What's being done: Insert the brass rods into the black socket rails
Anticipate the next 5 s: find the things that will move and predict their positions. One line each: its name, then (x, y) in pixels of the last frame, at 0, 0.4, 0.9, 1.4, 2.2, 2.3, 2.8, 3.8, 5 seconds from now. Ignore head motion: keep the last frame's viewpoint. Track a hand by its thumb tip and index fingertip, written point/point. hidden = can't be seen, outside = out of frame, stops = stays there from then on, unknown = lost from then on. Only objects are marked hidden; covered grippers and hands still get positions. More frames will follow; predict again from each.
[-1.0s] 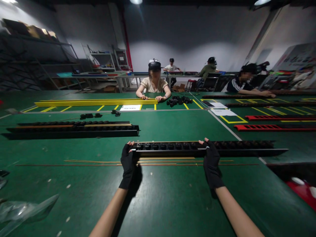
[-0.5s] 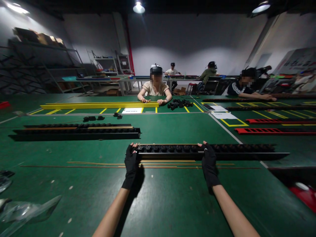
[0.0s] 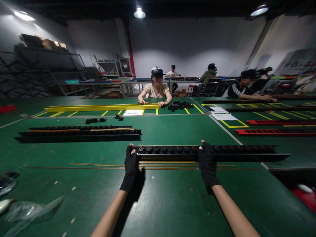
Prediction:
black socket rail: (197, 153) (200, 152) (191, 144) (187, 140) (192, 142) (193, 141) (185, 139) (187, 139) (188, 141)
left hand: (135, 150)/(133, 143) (163, 147)/(165, 142) (162, 141)/(163, 142) (158, 135)/(158, 138) (159, 135)/(158, 137) (158, 136)/(158, 136) (157, 137)/(159, 134) stops
right hand: (200, 148)/(199, 142) (169, 146)/(166, 142) (166, 140)/(166, 144) (161, 135)/(161, 139) (161, 135)/(161, 139) (162, 136)/(161, 139) (163, 136)/(161, 134) (171, 139)/(169, 133) (182, 138)/(182, 134)

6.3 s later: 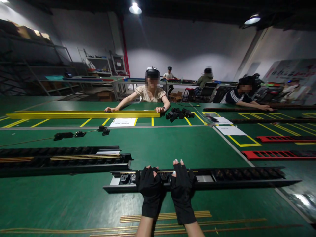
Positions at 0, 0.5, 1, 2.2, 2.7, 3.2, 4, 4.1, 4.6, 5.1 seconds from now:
left hand: (153, 173)/(158, 169) (153, 172)/(157, 169) (153, 173)/(156, 170) (151, 177)/(153, 168) (139, 176)/(142, 165) (130, 174)/(133, 166) (134, 175)/(139, 167) (136, 176)/(139, 166) (148, 176)/(151, 166) (159, 178)/(161, 168)
right hand: (174, 174)/(173, 163) (167, 176)/(164, 166) (164, 178)/(159, 168) stops

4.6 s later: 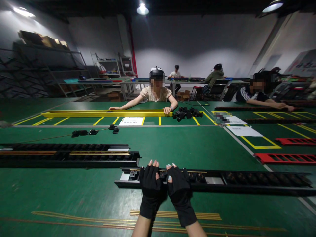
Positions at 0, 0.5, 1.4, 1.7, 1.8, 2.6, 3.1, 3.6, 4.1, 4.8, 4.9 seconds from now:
left hand: (155, 174)/(158, 164) (166, 176)/(167, 167) (162, 176)/(167, 167) (161, 176)/(167, 167) (161, 176)/(167, 167) (161, 176)/(167, 167) (162, 176)/(167, 167) (161, 175)/(167, 167) (162, 175)/(167, 167) (166, 176)/(168, 168) (166, 176)/(168, 168)
right hand: (171, 178)/(167, 167) (171, 177)/(167, 168) (179, 176)/(176, 166) (182, 175)/(179, 166) (185, 174)/(181, 166) (199, 173)/(196, 165) (200, 174)/(200, 164) (190, 174)/(187, 165) (182, 175)/(181, 163) (172, 176)/(169, 167) (173, 176)/(170, 167)

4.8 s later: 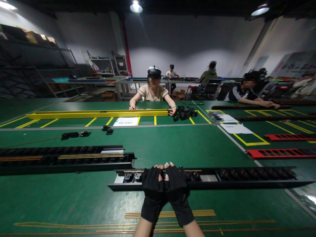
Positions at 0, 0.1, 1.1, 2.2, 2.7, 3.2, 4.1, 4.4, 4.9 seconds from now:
left hand: (161, 176)/(163, 168) (161, 176)/(163, 168) (145, 174)/(144, 163) (142, 175)/(143, 164) (151, 176)/(153, 165) (162, 179)/(165, 166) (160, 177)/(165, 166) stops
right hand: (167, 176)/(165, 167) (168, 176)/(165, 167) (169, 177)/(165, 167) (168, 177)/(165, 167) (168, 177)/(165, 167) (169, 177)/(165, 168) (177, 175)/(174, 165) (181, 174)/(177, 165) (190, 173)/(187, 164)

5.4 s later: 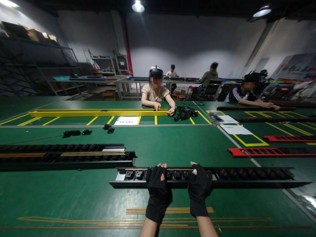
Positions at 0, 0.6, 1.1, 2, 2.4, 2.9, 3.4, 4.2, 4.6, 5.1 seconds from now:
left hand: (160, 176)/(166, 165) (160, 176)/(166, 165) (160, 176)/(166, 165) (160, 176)/(166, 165) (160, 176)/(166, 166) (160, 175)/(166, 166) (161, 175)/(166, 166) (163, 172)/(162, 164) (148, 175)/(153, 165) (137, 173)/(140, 163)
right hand: (196, 171)/(193, 164) (198, 171)/(194, 164) (197, 171)/(193, 164) (188, 172)/(186, 163) (188, 171)/(189, 161) (180, 172)/(179, 162) (174, 173)/(171, 163) (169, 174)/(166, 166) stops

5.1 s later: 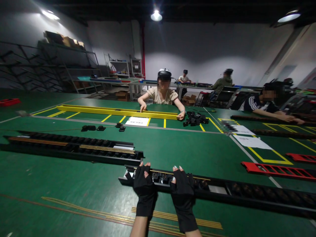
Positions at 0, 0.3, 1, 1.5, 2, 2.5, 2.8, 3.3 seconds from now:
left hand: (144, 172)/(148, 163) (141, 172)/(145, 163) (145, 173)/(151, 164) (155, 175)/(159, 165) (171, 178)/(172, 169) (172, 178)/(174, 169) (174, 178)/(174, 170) (166, 179)/(174, 169)
right hand: (176, 180)/(174, 169) (176, 179)/(174, 170) (176, 180)/(173, 170) (177, 179)/(174, 170) (177, 179)/(174, 170) (178, 180)/(175, 170) (179, 180)/(177, 170) (188, 180)/(187, 170)

